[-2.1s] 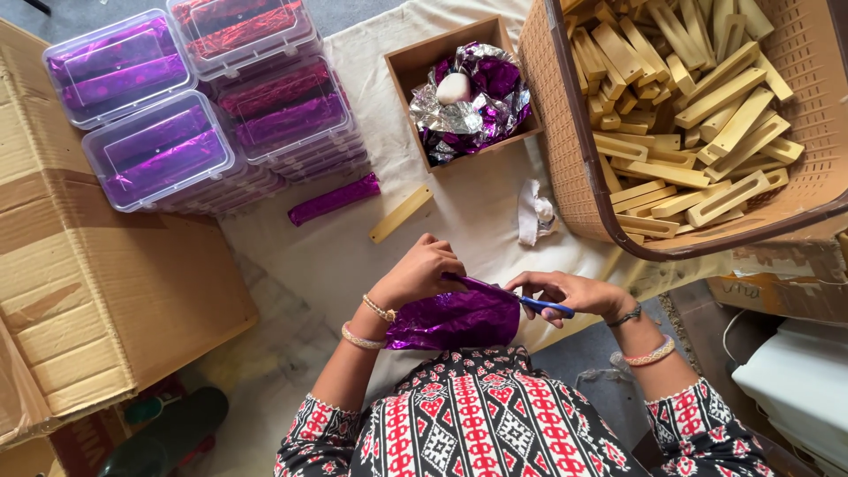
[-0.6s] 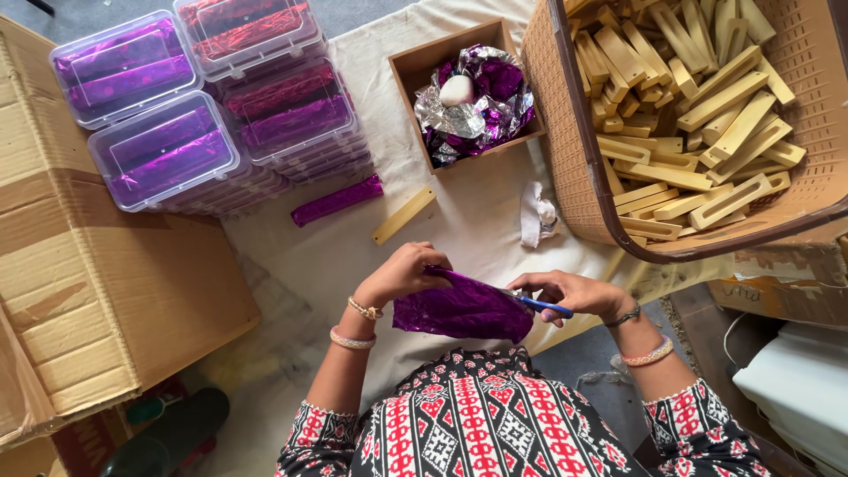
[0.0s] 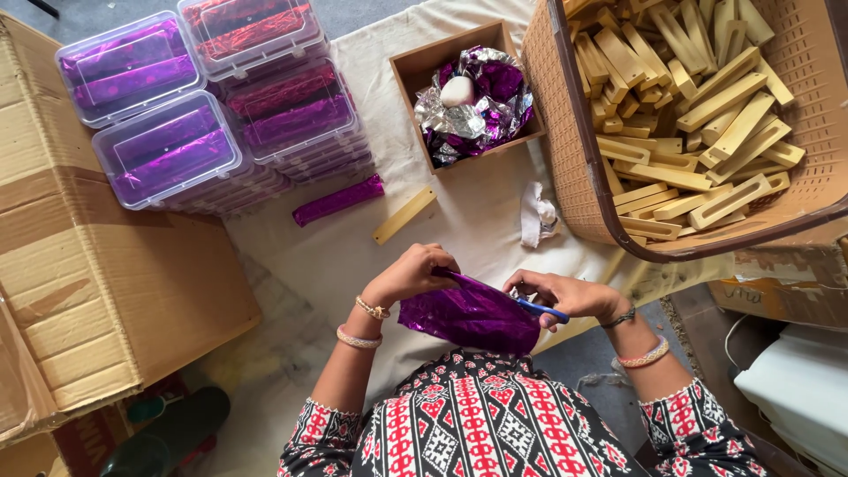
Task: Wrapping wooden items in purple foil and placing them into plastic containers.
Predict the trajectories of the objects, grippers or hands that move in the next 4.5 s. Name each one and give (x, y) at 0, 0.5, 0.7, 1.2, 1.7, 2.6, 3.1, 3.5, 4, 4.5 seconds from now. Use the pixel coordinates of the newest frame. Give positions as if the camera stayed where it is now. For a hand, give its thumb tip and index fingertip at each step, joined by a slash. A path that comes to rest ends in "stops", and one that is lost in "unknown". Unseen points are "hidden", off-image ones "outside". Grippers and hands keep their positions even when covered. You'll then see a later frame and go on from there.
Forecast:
blue-handled scissors: (529, 306) (526, 304) (524, 303) (522, 302) (521, 302) (521, 301) (516, 301) (515, 301) (515, 300) (534, 241)
purple foil sheet: (469, 314) (473, 316) (474, 316) (479, 314) (481, 317) (485, 321) (482, 323) (478, 323) (475, 323) (450, 273)
left hand: (455, 287)/(457, 274) (459, 286)/(460, 275) (459, 286)/(462, 274) (464, 286)/(467, 270) (473, 289)/(472, 258) (472, 291)/(473, 256) (472, 291)/(475, 256) (470, 289)/(470, 256) (468, 288)/(467, 256) (424, 254)/(413, 244)
right hand: (539, 329)/(507, 293) (535, 327)/(503, 292) (532, 330)/(506, 293) (528, 327)/(505, 291) (525, 327)/(502, 293) (526, 328)/(510, 296) (522, 329)/(508, 298) (520, 329)/(514, 301) (521, 330)/(510, 301) (518, 251)/(537, 227)

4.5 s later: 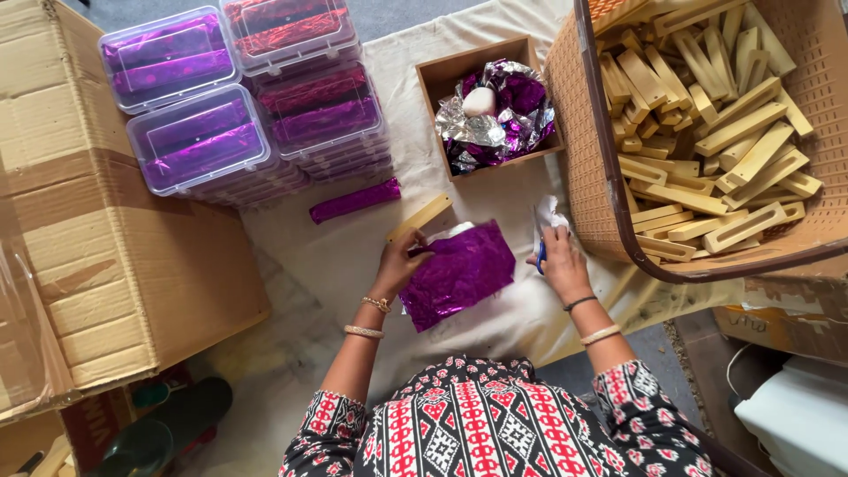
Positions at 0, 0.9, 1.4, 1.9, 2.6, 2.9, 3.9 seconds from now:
purple foil sheet: (457, 274) (434, 280) (462, 291) (479, 254) (481, 201) (482, 204) (447, 271)
silver-backed foil scrap: hidden hidden (476, 238) (498, 220) (540, 176) (533, 172) (528, 194)
left hand: (433, 254)/(422, 244) (405, 269)/(406, 262) (450, 269)/(450, 259) (478, 215)/(478, 209) (464, 172)/(469, 168) (463, 171)/(468, 170) (429, 246)/(428, 234)
right hand: (525, 257)/(546, 235) (465, 245)/(471, 239) (492, 225)/(491, 216) (503, 209)/(508, 202) (517, 200)/(518, 171) (524, 179)/(524, 162) (472, 250)/(488, 226)

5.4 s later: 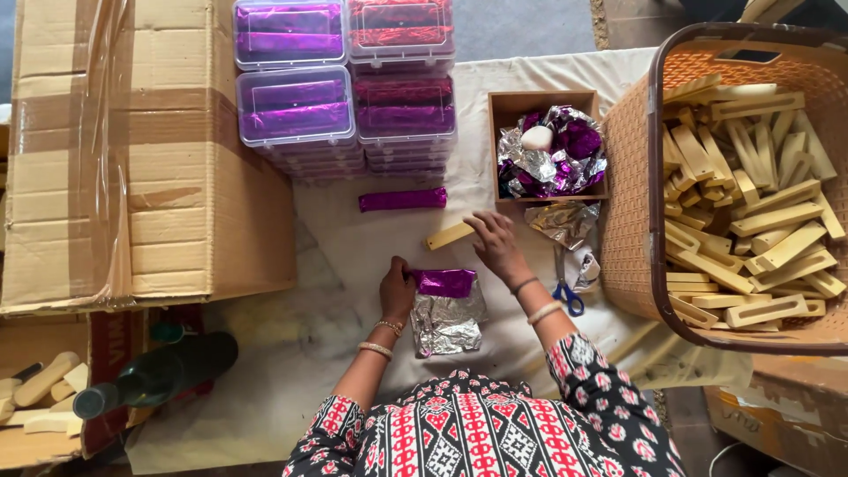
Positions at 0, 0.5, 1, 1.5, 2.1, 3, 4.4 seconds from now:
purple foil sheet: (447, 311) (439, 307) (449, 288) (443, 279) (448, 279) (449, 279) (453, 273)
rectangular wooden piece: (453, 233) (454, 226) (468, 251) (448, 258) (452, 256) (458, 264) (456, 258)
left hand: (410, 275)/(404, 267) (409, 264)/(413, 255) (429, 251)/(434, 226) (414, 256)/(420, 230) (431, 272)/(429, 254) (425, 278)/(433, 256) (420, 270)/(424, 252)
right hand: (477, 239)/(471, 217) (462, 241)/(464, 223) (469, 261)/(462, 253) (460, 273)/(461, 254) (481, 245)/(478, 242) (465, 247)/(468, 243) (482, 230)/(483, 224)

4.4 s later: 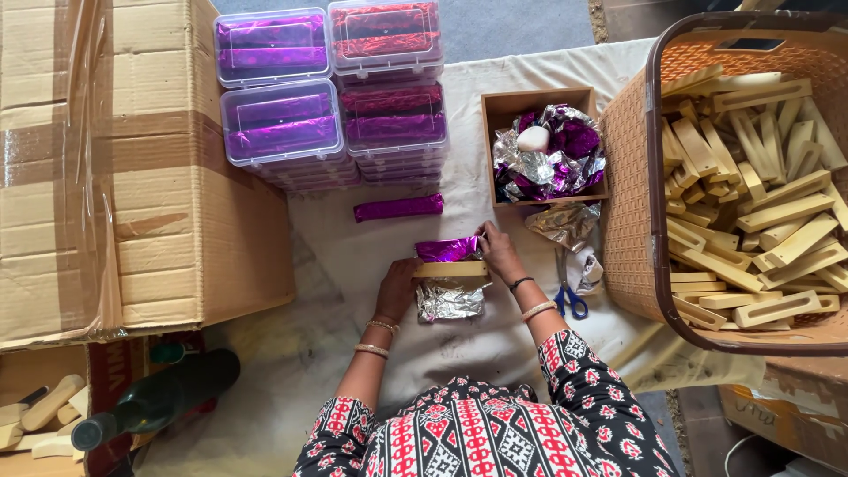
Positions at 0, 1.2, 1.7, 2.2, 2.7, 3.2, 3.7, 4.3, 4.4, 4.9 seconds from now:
right hand: (479, 236)/(479, 231) (476, 300)/(476, 292) (461, 232)/(466, 228) (458, 236)/(462, 234) (457, 248)/(456, 239) (452, 219)/(457, 215) (499, 234)/(502, 247) (483, 260)/(482, 235) (479, 266)/(477, 241) (480, 269)/(476, 249)

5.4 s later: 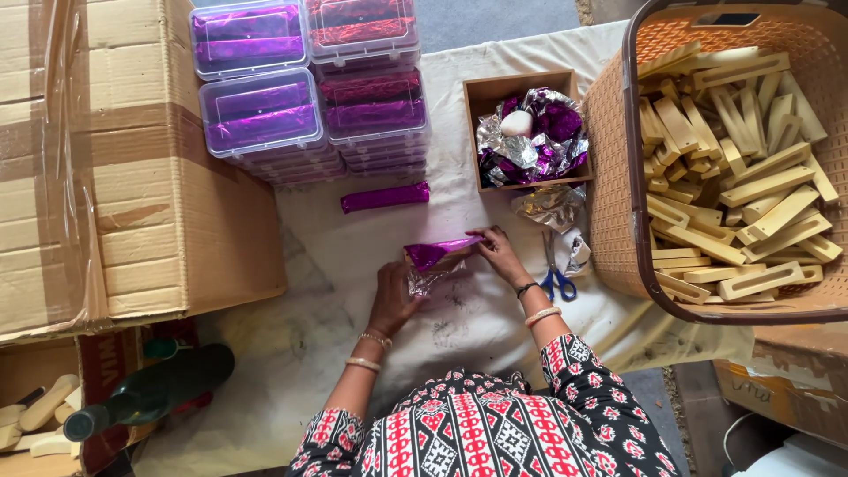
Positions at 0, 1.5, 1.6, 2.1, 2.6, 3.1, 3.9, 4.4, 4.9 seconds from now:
purple foil sheet: (440, 258) (443, 242) (443, 243) (442, 247) (446, 249) (446, 250) (446, 249) (445, 245) (445, 242)
left hand: (427, 298)/(408, 266) (419, 244)/(409, 234) (417, 245)/(406, 234) (437, 266)/(443, 248) (434, 271)/(451, 251) (436, 271)/(450, 255) (431, 273)/(447, 259) (431, 273)/(453, 254) (448, 257)/(459, 242)
right hand: (475, 247)/(467, 232) (463, 240)/(467, 225) (464, 240)/(466, 227) (465, 244)/(465, 233) (475, 208)/(474, 208) (466, 230)/(467, 231) (467, 228)/(467, 230) (463, 224)/(465, 222) (463, 224)/(465, 221)

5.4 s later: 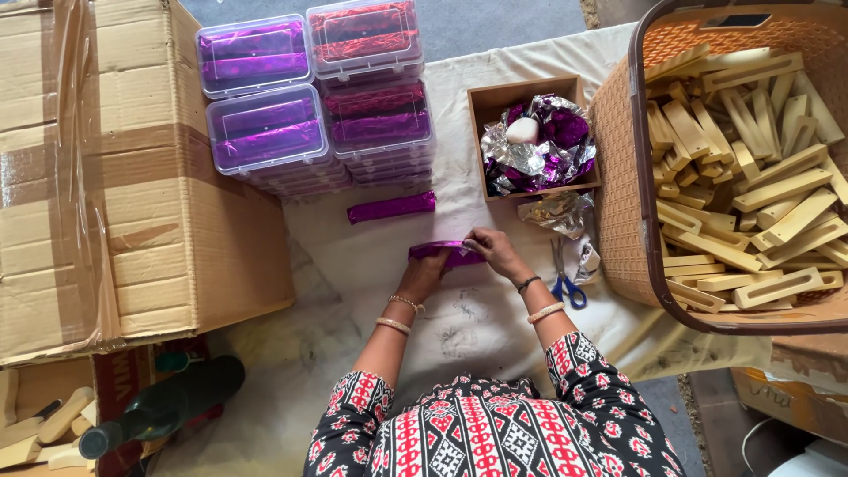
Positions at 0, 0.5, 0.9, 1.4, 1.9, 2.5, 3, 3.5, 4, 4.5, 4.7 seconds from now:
left hand: (448, 267)/(452, 247) (449, 267)/(454, 259) (450, 268)/(441, 251) (405, 270)/(394, 235) (429, 281)/(434, 272) (431, 283)/(434, 276) (439, 284)/(432, 283) (428, 269)/(434, 250) stops
right hand: (465, 242)/(465, 244) (469, 259)/(469, 255) (471, 264)/(469, 254) (474, 263)/(468, 252) (474, 264)/(471, 261) (487, 275)/(482, 270) (489, 279)/(480, 271) (483, 278)/(479, 271) (475, 267)/(473, 248) (479, 270)/(474, 252) (480, 262)/(475, 249)

